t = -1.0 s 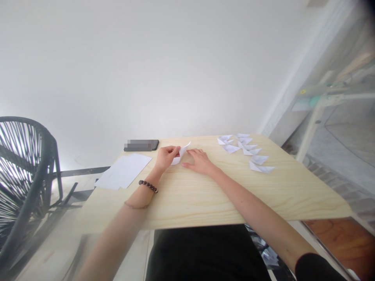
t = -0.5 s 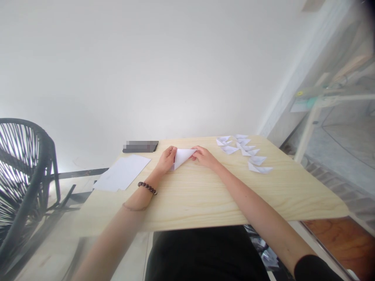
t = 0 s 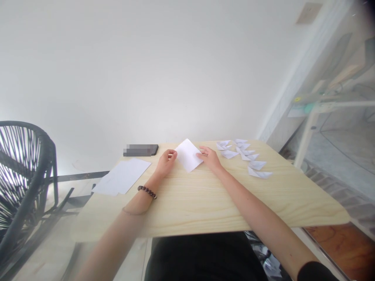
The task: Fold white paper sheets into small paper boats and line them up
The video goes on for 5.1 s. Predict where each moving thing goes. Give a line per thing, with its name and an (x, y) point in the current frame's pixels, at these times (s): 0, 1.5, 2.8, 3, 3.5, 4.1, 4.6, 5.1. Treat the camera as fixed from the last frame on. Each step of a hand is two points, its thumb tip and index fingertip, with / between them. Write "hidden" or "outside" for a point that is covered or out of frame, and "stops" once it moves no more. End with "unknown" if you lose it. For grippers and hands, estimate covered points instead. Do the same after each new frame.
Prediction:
left hand: (177, 154)/(177, 154) (148, 157)/(145, 152) (173, 156)/(175, 157) (177, 155)/(176, 151) (180, 157)/(178, 157) (182, 159)/(182, 157) (183, 158)/(184, 154) (183, 158)/(184, 155)
right hand: (198, 154)/(199, 148) (198, 158)/(196, 158) (196, 158)/(195, 156) (194, 159)/(193, 156) stops

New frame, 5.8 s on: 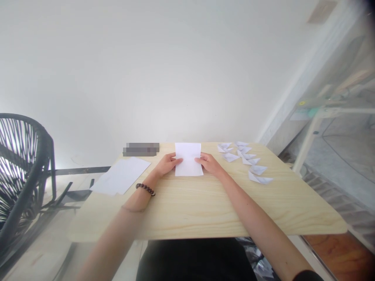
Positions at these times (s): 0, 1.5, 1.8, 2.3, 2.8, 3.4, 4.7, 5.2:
white paper sheet: (189, 159) (188, 158) (188, 159) (188, 159) (188, 159) (188, 159) (187, 159) (188, 167)

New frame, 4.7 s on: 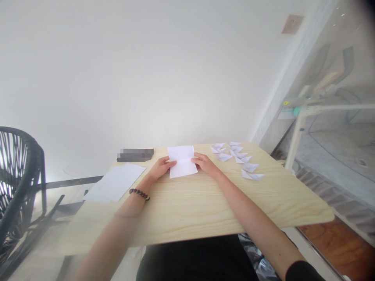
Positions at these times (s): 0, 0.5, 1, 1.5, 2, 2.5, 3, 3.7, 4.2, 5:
white paper sheet: (182, 161) (183, 169) (181, 167) (182, 168) stops
right hand: (192, 161)/(187, 156) (193, 163)/(186, 160) (191, 158)/(186, 157) (189, 159)/(188, 161) (189, 160)/(187, 162) (189, 159)/(188, 164) (189, 159)/(189, 165) (188, 161)/(187, 164) stops

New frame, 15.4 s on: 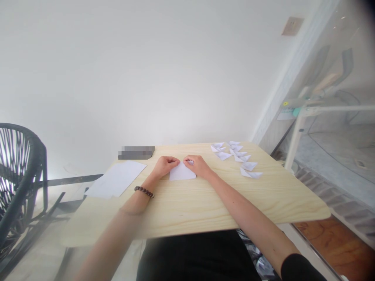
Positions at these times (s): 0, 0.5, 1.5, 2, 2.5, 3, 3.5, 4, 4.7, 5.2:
right hand: (187, 162)/(184, 164) (191, 159)/(190, 161) (192, 162)/(190, 165) (190, 161)/(190, 166) (193, 159)/(192, 163) (195, 159)/(194, 163) (193, 161)/(191, 165) (193, 160)/(192, 164) (187, 166)/(183, 162) (188, 167)/(182, 164)

